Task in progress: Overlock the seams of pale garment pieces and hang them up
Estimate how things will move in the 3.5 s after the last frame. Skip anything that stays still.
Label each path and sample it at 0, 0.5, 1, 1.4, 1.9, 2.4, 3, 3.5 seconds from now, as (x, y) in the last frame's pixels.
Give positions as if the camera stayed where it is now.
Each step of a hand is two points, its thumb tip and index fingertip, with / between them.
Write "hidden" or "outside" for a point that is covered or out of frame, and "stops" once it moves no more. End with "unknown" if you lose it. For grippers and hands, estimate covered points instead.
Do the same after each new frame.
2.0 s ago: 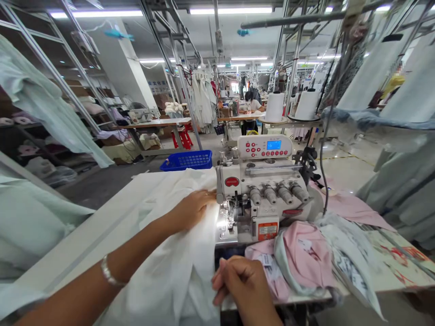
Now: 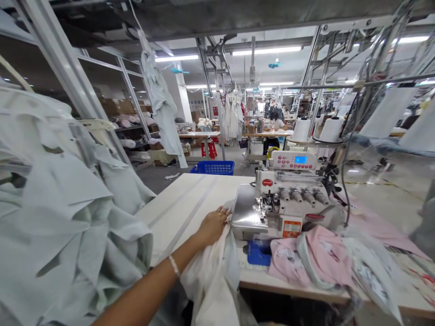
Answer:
pale mint and white garment: (214, 272) (194, 286) (219, 302) (218, 304) (235, 304) (217, 244) (198, 248) (204, 244)

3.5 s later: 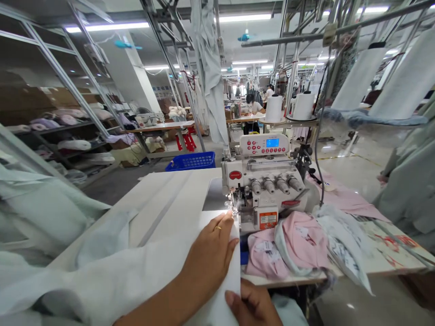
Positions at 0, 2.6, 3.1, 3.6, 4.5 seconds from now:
pale mint and white garment: (146, 276) (165, 260) (184, 257) (179, 240) (195, 227)
left hand: (233, 238)/(236, 219) (231, 223)/(235, 215) (186, 261)/(184, 244) (178, 156)/(163, 150) unknown

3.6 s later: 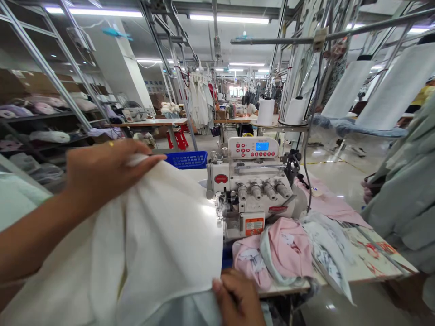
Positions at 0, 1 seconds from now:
pale mint and white garment: (150, 254) (175, 235)
right hand: (216, 274)/(216, 300) (204, 285)/(216, 311)

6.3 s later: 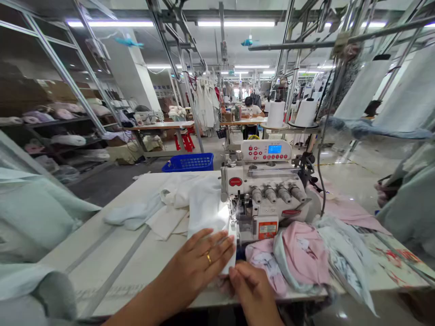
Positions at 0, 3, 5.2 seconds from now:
pale mint and white garment: (190, 208) outside hidden

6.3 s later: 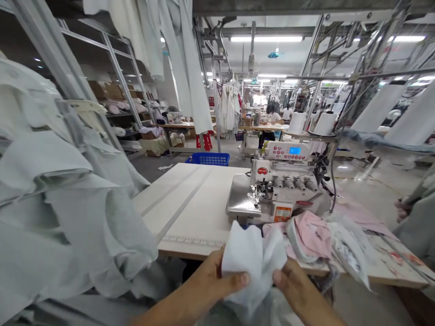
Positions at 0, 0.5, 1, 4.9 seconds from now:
pale mint and white garment: (253, 267) (249, 275) (215, 294) (235, 219)
left hand: (251, 269)/(250, 260) (242, 250)/(239, 254) (228, 264)/(225, 257) (229, 179)/(219, 174)
right hand: (270, 263)/(257, 256) (263, 252)/(264, 252) (218, 299)/(204, 288) (249, 247)/(238, 258)

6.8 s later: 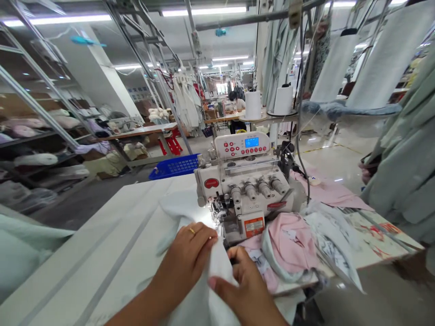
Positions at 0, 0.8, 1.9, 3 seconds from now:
left hand: (212, 240)/(216, 242) (210, 236)/(212, 240) (203, 251)/(219, 241) (209, 250)/(216, 232)
right hand: (210, 280)/(221, 271) (220, 280)/(232, 239) (221, 281)/(228, 308) (215, 279)/(213, 303)

